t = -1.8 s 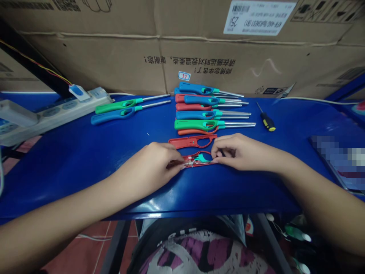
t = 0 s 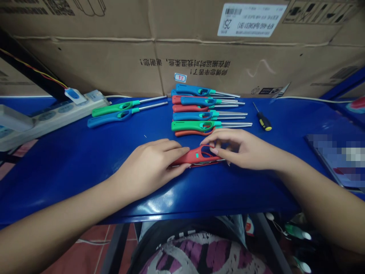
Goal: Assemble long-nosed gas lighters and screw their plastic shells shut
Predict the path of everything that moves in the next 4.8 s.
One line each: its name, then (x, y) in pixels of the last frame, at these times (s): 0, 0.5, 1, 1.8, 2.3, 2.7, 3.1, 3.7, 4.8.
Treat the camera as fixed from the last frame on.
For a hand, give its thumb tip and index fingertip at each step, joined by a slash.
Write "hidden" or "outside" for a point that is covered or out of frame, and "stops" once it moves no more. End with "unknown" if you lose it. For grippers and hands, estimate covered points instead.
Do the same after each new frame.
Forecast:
red plastic shell half: (194, 155) (191, 158) (191, 160) (191, 153) (195, 146) (194, 144) (189, 152) (193, 160) (192, 153)
red long-nosed lighter body: (201, 162) (199, 163) (200, 163) (198, 155) (201, 148) (201, 146) (198, 152) (199, 161) (198, 154)
left hand: (187, 164)/(190, 153) (186, 167)/(185, 159) (184, 167)/(186, 159) (189, 160)/(186, 156) (189, 156)/(188, 147) (186, 152)/(189, 145) (191, 156)/(190, 155) (195, 169)/(193, 159) (188, 161)/(187, 155)
right hand: (212, 151)/(201, 146) (205, 164)/(197, 152) (204, 167)/(197, 155) (205, 157)/(206, 154) (214, 150)/(211, 144) (219, 147)/(216, 143) (210, 152)/(210, 149) (203, 168)/(200, 158) (205, 155)/(204, 151)

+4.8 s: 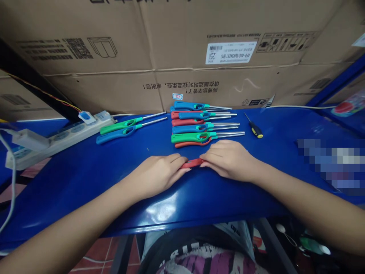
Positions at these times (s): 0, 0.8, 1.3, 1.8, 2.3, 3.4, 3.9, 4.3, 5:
red plastic shell half: (190, 163) (186, 159) (186, 164) (188, 166) (196, 168) (196, 172) (195, 178) (199, 174) (203, 170)
red long-nosed lighter body: (196, 163) (193, 159) (193, 164) (195, 166) (209, 170) (208, 171) (204, 177) (208, 174) (213, 170)
black and yellow screwdriver: (254, 129) (254, 129) (254, 129) (254, 129) (254, 129) hidden (157, 153) (172, 135) (209, 137)
tiny silver screw: (148, 149) (148, 149) (148, 149) (148, 149) (148, 149) hidden (141, 153) (150, 154) (186, 161)
left hand: (188, 171)/(187, 165) (186, 166)/(183, 163) (188, 168)/(183, 174) (190, 173)/(188, 166) (186, 176)/(190, 162) (190, 180)/(194, 171) (190, 185)/(198, 172) (191, 185)/(199, 169) (190, 164)/(189, 163)
right hand: (202, 164)/(202, 161) (203, 158)/(202, 155) (204, 161)/(203, 160) (204, 167)/(206, 166) (224, 159)/(232, 156) unknown

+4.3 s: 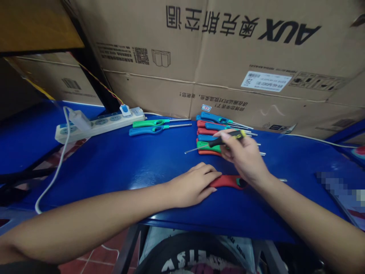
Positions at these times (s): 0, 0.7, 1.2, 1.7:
red long-nosed lighter body: (236, 183) (243, 180) stops
black and yellow screwdriver: (219, 141) (246, 149) (250, 148) (255, 149)
tiny silver screw: (185, 153) (215, 167) (217, 168) (220, 171)
left hand: (216, 190)/(224, 177) (221, 170)/(218, 169) (220, 173)/(218, 172) (221, 175)/(219, 175)
right hand: (220, 133)/(216, 137) (249, 133)/(243, 142) (253, 134)/(246, 143) (259, 134)/(252, 145)

